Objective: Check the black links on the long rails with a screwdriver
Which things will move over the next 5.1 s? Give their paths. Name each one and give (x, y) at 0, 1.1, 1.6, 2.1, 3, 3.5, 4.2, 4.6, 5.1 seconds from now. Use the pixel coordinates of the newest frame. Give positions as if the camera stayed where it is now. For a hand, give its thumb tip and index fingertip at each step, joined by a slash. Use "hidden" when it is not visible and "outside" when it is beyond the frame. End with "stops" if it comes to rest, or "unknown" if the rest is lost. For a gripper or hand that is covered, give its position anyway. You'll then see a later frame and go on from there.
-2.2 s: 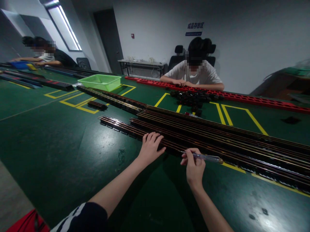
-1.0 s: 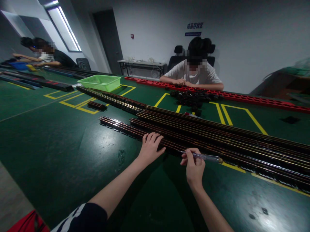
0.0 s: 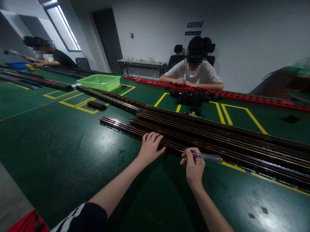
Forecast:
clear-handled screwdriver: (203, 156) (204, 155) (204, 155) (203, 155) (201, 156) (206, 157) (205, 157) (209, 157) (213, 164)
copper rail with black links: (144, 135) (144, 135) (144, 135) (144, 135) (139, 133) stops
left hand: (164, 146)/(163, 137) (163, 146)/(163, 137) (164, 146)/(163, 137) (164, 146)/(162, 138) (158, 143)/(161, 136) stops
right hand: (187, 148)/(185, 152) (186, 148)/(185, 152) (186, 148)/(185, 152) (187, 148)/(185, 152) (186, 148)/(184, 151) (189, 148)/(187, 152) (189, 148)/(187, 152) (193, 149)/(191, 152) (198, 152)/(194, 153)

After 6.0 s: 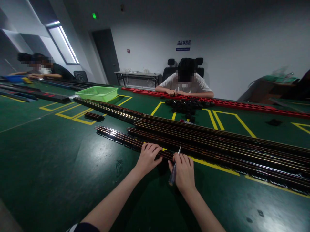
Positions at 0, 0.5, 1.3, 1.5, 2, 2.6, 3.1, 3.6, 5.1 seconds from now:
clear-handled screwdriver: (174, 169) (178, 166) (177, 167) (177, 168) (178, 168) (177, 168) (176, 168) (174, 169) (181, 165)
copper rail with black links: (140, 146) (145, 147) (157, 153) (159, 153) (167, 156) (174, 159) (179, 162) (188, 165) (209, 171)
left hand: (160, 155)/(162, 150) (159, 156)/(163, 149) (153, 153)/(161, 147) (152, 153)/(161, 147) (152, 153)/(160, 147) (152, 153)/(160, 147) (152, 153)/(160, 147) (152, 153)/(160, 147) (157, 152)/(161, 146)
right hand: (171, 160)/(172, 159) (183, 162)/(177, 159) (182, 163)/(176, 162) (179, 164)/(176, 161) (182, 163)/(176, 157) (181, 163)/(175, 160) (176, 162)/(174, 158) (176, 164)/(172, 162) (186, 164)/(180, 158)

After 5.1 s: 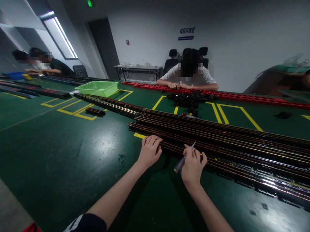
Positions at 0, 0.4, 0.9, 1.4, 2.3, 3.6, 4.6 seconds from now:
clear-handled screwdriver: (184, 159) (189, 158) (197, 160) (205, 161) (185, 153) (180, 151) (179, 152)
copper rail with black links: (213, 166) (219, 167) (227, 169) (229, 168) (226, 167) stops
left hand: (159, 147)/(163, 141) (154, 141)/(156, 141) (156, 141)/(157, 146) (157, 141)/(160, 145) stops
right hand: (189, 158)/(183, 153) (190, 157)/(188, 154) (196, 158)/(194, 154) (200, 150)/(198, 148) (171, 147)/(171, 149) (168, 146)/(168, 147) (168, 146)/(168, 149)

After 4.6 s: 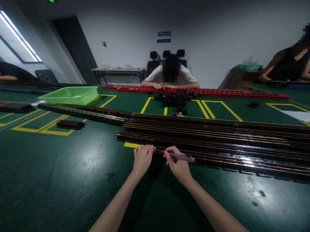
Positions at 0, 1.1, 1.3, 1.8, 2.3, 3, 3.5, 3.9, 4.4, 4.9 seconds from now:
clear-handled screwdriver: (178, 157) (178, 156) (178, 156) (178, 156) (182, 155) (191, 155) (196, 155) (194, 155) stops
right hand: (165, 152)/(165, 155) (165, 152)/(164, 155) (165, 152)/(164, 155) (165, 152)/(164, 154) (168, 150)/(167, 153) (177, 150)/(176, 153) (182, 150)/(182, 153) (181, 150)/(179, 153) (180, 153)/(178, 155) (179, 154)/(178, 157)

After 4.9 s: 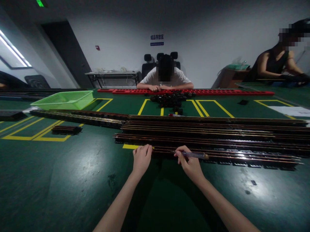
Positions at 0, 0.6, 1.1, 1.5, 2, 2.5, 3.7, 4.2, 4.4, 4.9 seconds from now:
copper rail with black links: (219, 157) (219, 157) (219, 156) (219, 157) (217, 156) (215, 156) (212, 156) stops
left hand: (150, 147)/(153, 151) (148, 145)/(151, 148) (161, 155)/(162, 145) (160, 155)/(161, 146) (158, 153)/(159, 146) (155, 152)/(157, 145) (159, 156)/(163, 145) stops

